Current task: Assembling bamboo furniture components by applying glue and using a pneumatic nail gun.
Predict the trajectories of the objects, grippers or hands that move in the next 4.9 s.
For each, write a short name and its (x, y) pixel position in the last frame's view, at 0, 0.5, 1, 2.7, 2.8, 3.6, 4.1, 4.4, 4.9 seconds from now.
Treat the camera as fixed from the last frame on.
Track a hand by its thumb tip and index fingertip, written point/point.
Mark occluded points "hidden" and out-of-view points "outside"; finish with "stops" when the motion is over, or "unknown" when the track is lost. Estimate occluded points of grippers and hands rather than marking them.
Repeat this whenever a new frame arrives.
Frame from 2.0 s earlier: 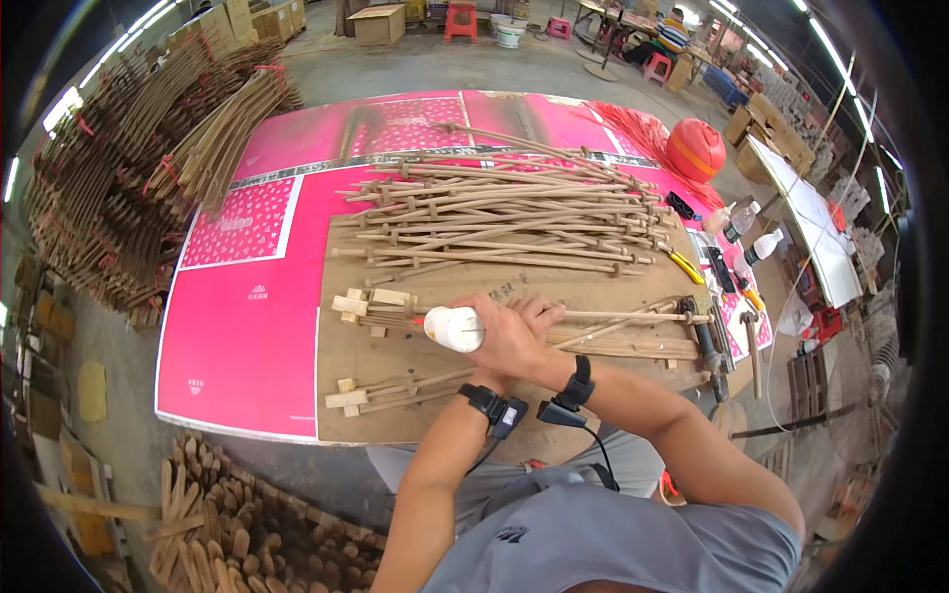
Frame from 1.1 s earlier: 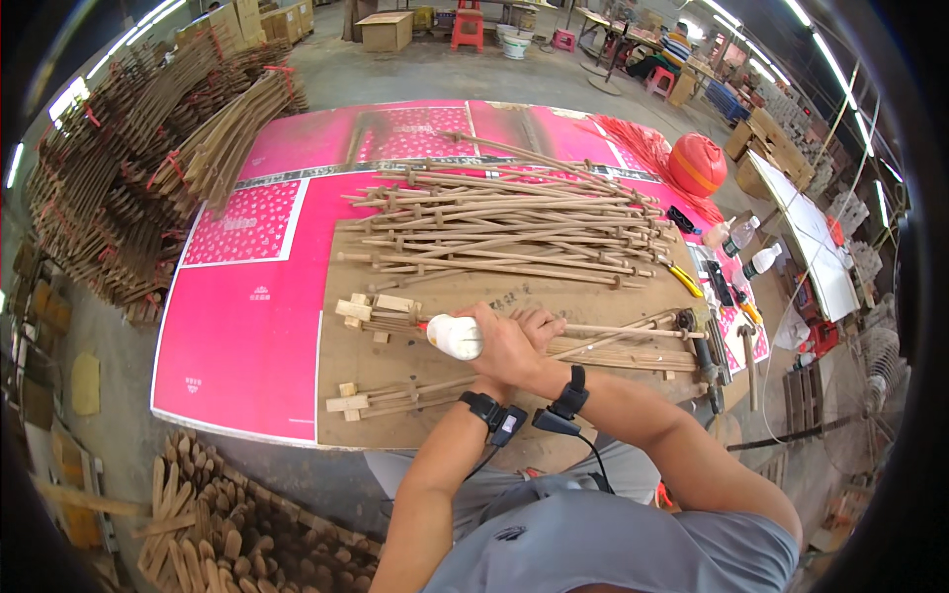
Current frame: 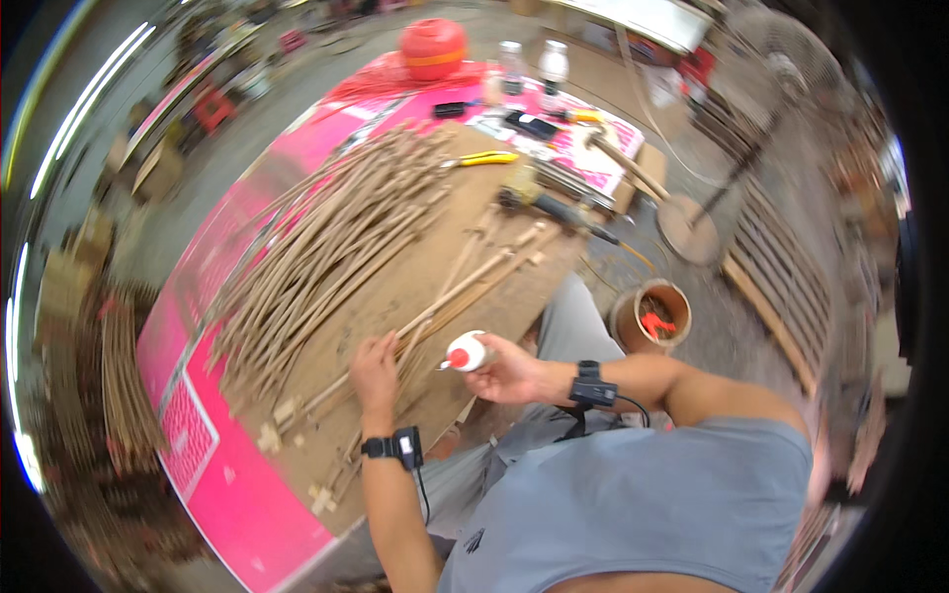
pneumatic nail gun: (546, 203) (546, 203) (546, 203) (471, 260) (462, 279) (455, 278) (461, 275) (461, 276) (521, 198)
right hand: (475, 335)/(459, 362) (482, 334)/(470, 370) (556, 235)/(554, 250) (478, 280)/(485, 263) (474, 304)/(472, 286) (467, 299)/(475, 279) (478, 300)/(478, 278) (478, 300)/(480, 277) (524, 225)/(519, 204)

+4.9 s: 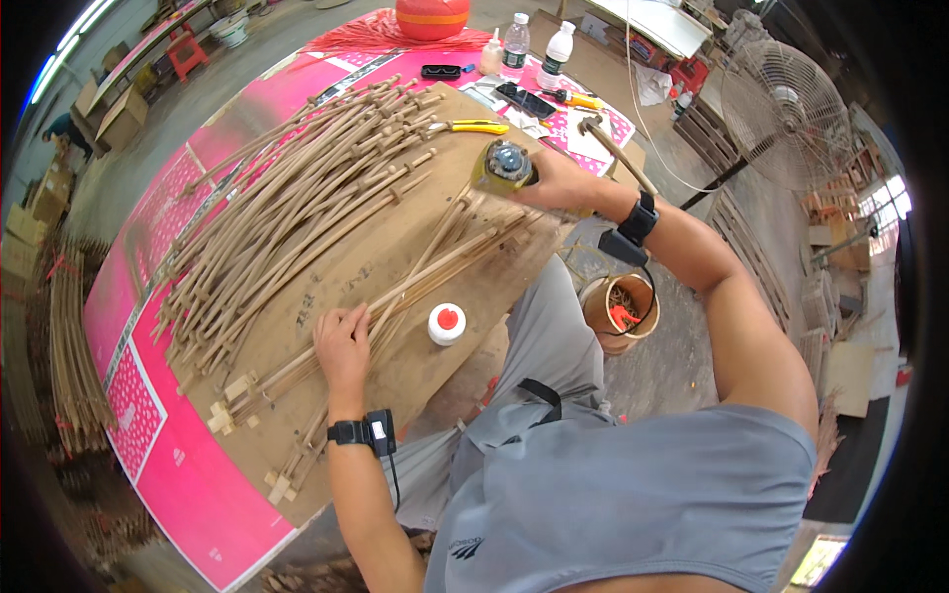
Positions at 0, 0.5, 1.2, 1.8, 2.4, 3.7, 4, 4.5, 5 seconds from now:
white glue bottle with red nozzle: (446, 323) (446, 323) (446, 323) (431, 315) (453, 277) stops
pneumatic nail gun: (515, 170) (544, 153) (564, 158) stops
crossed pair of bamboo slats with rods attached: (385, 305) (376, 308) (269, 279) (253, 446) (337, 506) (209, 492) (206, 468) (189, 476) (189, 477)
left hand: (366, 318)/(362, 310) (385, 343)/(352, 302) (327, 340)/(288, 294) (309, 506)/(249, 488) (375, 523)/(325, 516) (223, 502)/(198, 513) (217, 481)/(193, 494) (304, 572)/outside outside
right hand: (512, 199)/(508, 178) (553, 172)/(551, 148) (504, 282)/(500, 253) (436, 344)/(422, 312) (466, 345)/(458, 295) (433, 343)/(425, 334) (437, 341)/(430, 334) (435, 327)/(425, 321) (432, 316)/(424, 307)

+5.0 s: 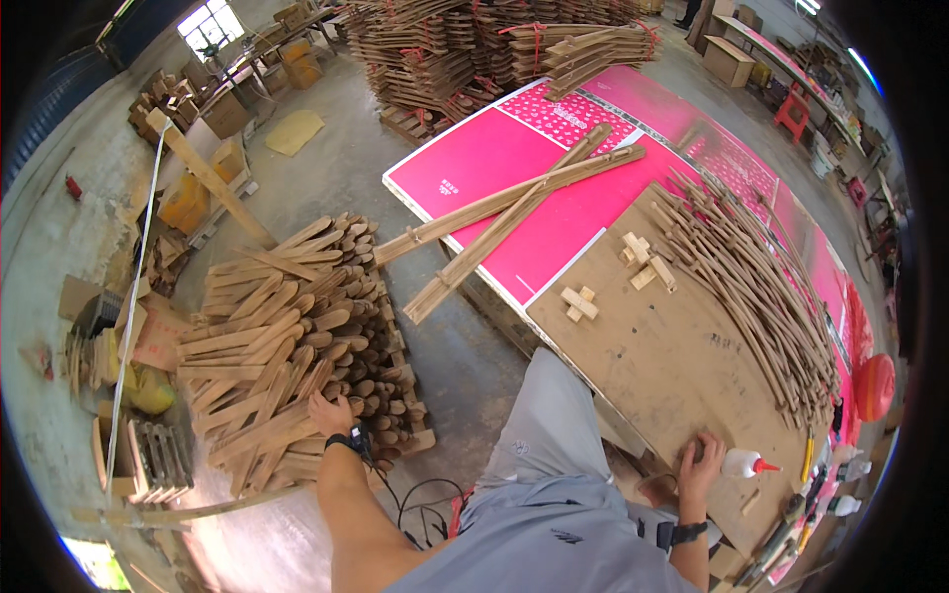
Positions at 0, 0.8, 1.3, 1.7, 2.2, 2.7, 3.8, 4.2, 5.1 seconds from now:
white glue bottle with red nozzle: (741, 464) (741, 464) (741, 464) (741, 464) (741, 464) (741, 464) (699, 464) (699, 464) (699, 474)
flat bamboo slat with rounded end: hidden hidden (338, 282) (566, 297) (718, 456) (738, 473) (720, 409) (713, 415) (708, 407)
flat bamboo slat with rounded end: hidden hidden hidden (454, 298) (717, 402) (755, 428) (700, 406) stops
left hand: (338, 398)/(313, 390) (322, 347)/(312, 328) (373, 278)/(371, 245) (593, 320)/(617, 306) (713, 537)/(738, 542) (651, 411)/(729, 381) (665, 360)/(710, 338) (671, 406)/(712, 373) (695, 444)/(724, 400)
right hand: (694, 445)/(702, 438) (679, 445)/(690, 438) (673, 442)/(685, 433) (642, 443)/(656, 427) (671, 455)/(705, 423) (740, 473)/(746, 443) (670, 462)/(697, 448) (667, 464)/(696, 450) (672, 474)/(701, 463)

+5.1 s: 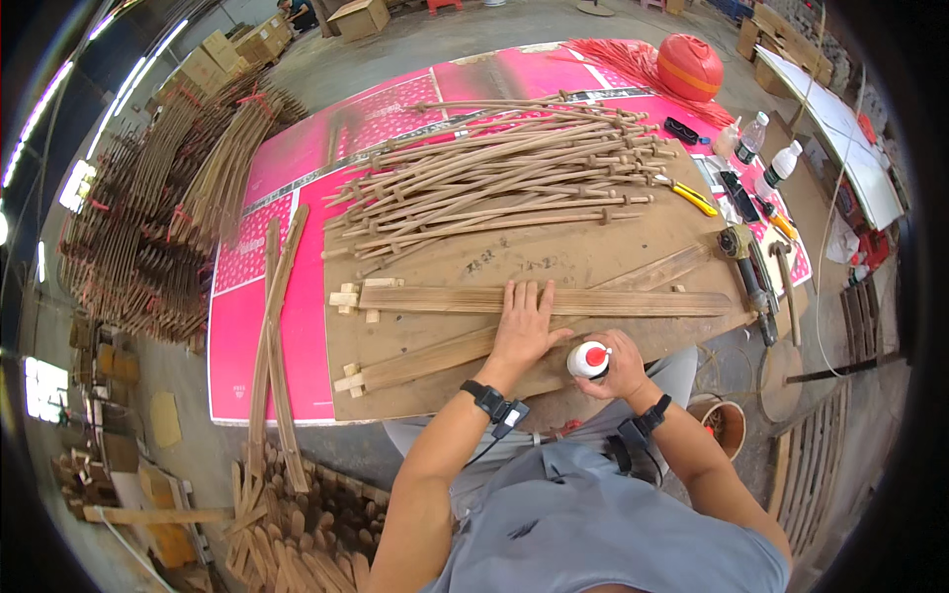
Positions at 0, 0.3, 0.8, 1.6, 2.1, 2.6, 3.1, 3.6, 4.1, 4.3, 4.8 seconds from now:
thin bamboo rod with knobs: (497, 227) (497, 227) (497, 227) (512, 220) (513, 203) (387, 202) (511, 281) (521, 290) (532, 295) (537, 312) (535, 317)
left hand: (571, 332)/(548, 280) (573, 332)/(553, 283) (543, 330)/(531, 280) (467, 234)/(467, 222) (446, 208)/(445, 196) (288, 222)/(275, 193) (459, 305)/(463, 291) (461, 318)/(460, 303) (477, 321)/(477, 308) (505, 329)/(504, 317) (523, 328)/(522, 316)

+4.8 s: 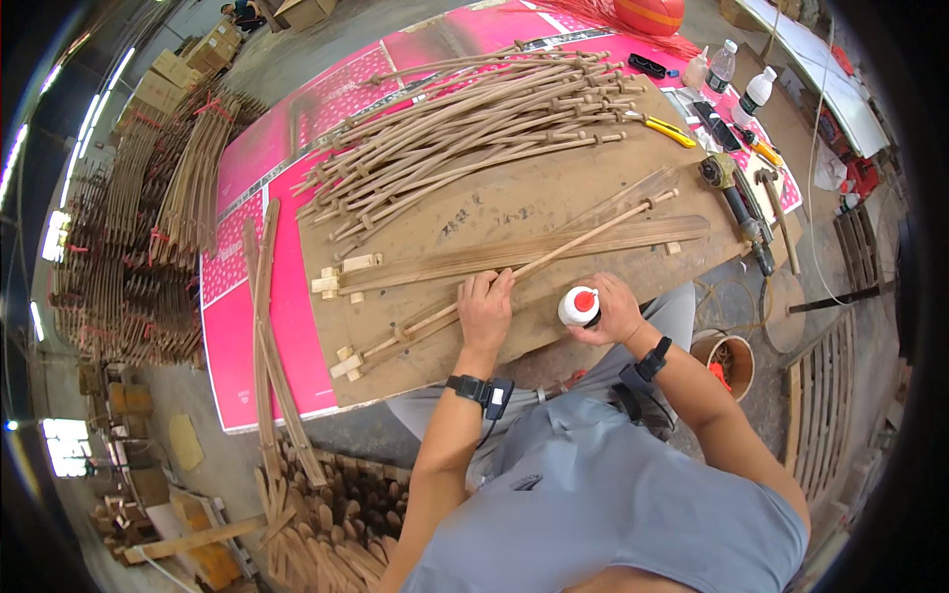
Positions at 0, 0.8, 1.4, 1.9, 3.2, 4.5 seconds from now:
white glue bottle with red nozzle: (580, 305) (581, 310) (564, 306) (568, 305) (702, 221) (675, 210)
thin bamboo rod with knobs: (522, 270) (523, 269) (538, 244) (531, 245) stops
left hand: (512, 283)/(508, 271) (503, 287)/(501, 275) (484, 281)/(482, 272) (479, 283)/(479, 270) (474, 284)/(474, 271) (467, 285)/(468, 273)
right hand: (573, 325)/(579, 288) (573, 327)/(580, 290) (559, 330)/(567, 291) (566, 336)/(577, 284) (688, 223)/(698, 210) (656, 213)/(678, 202)

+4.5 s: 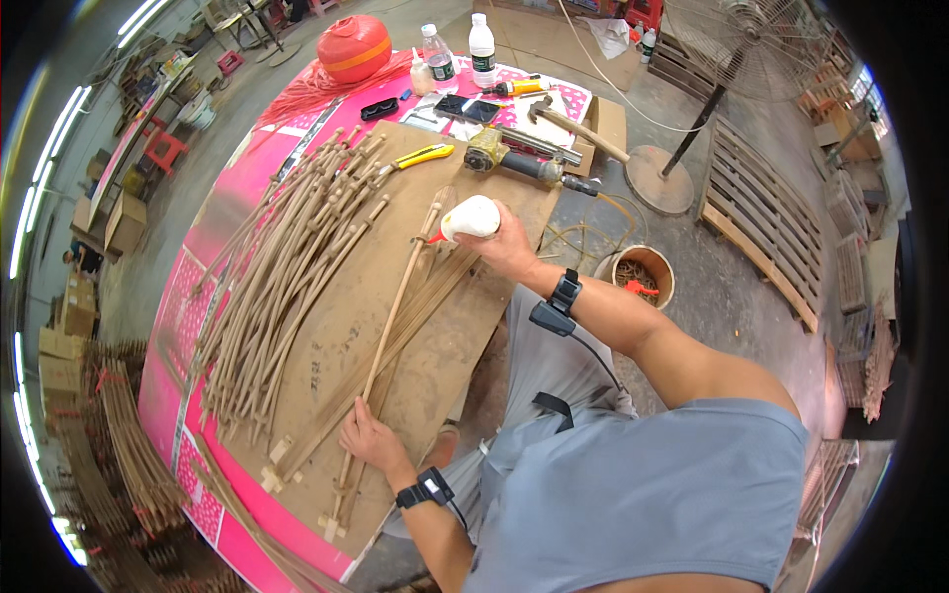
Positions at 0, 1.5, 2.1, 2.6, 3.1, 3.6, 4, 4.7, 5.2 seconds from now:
white glue bottle with red nozzle: (470, 219) (457, 284) (431, 321) (441, 331) (388, 424) (373, 464) (370, 465) (376, 464) (376, 400)
thin bamboo rod with knobs: (381, 344) (384, 344) (384, 351) (384, 350) (377, 369) (361, 373) (357, 376) stops
left hand: (364, 409)/(357, 400) (370, 404)/(362, 395) (374, 402)/(365, 392) (376, 398)/(367, 390) (388, 395)/(369, 383) (381, 385)/(354, 369) (372, 383)/(350, 366) (371, 381)/(355, 365) (378, 389)/(359, 375)
right hand: (455, 238)/(469, 209) (447, 312)/(453, 270) (426, 343)/(421, 307) (440, 357)/(429, 318) (400, 444)/(380, 406) (390, 477)/(356, 452) (384, 473)/(352, 454) (392, 472)/(355, 457) (381, 414)/(370, 387)

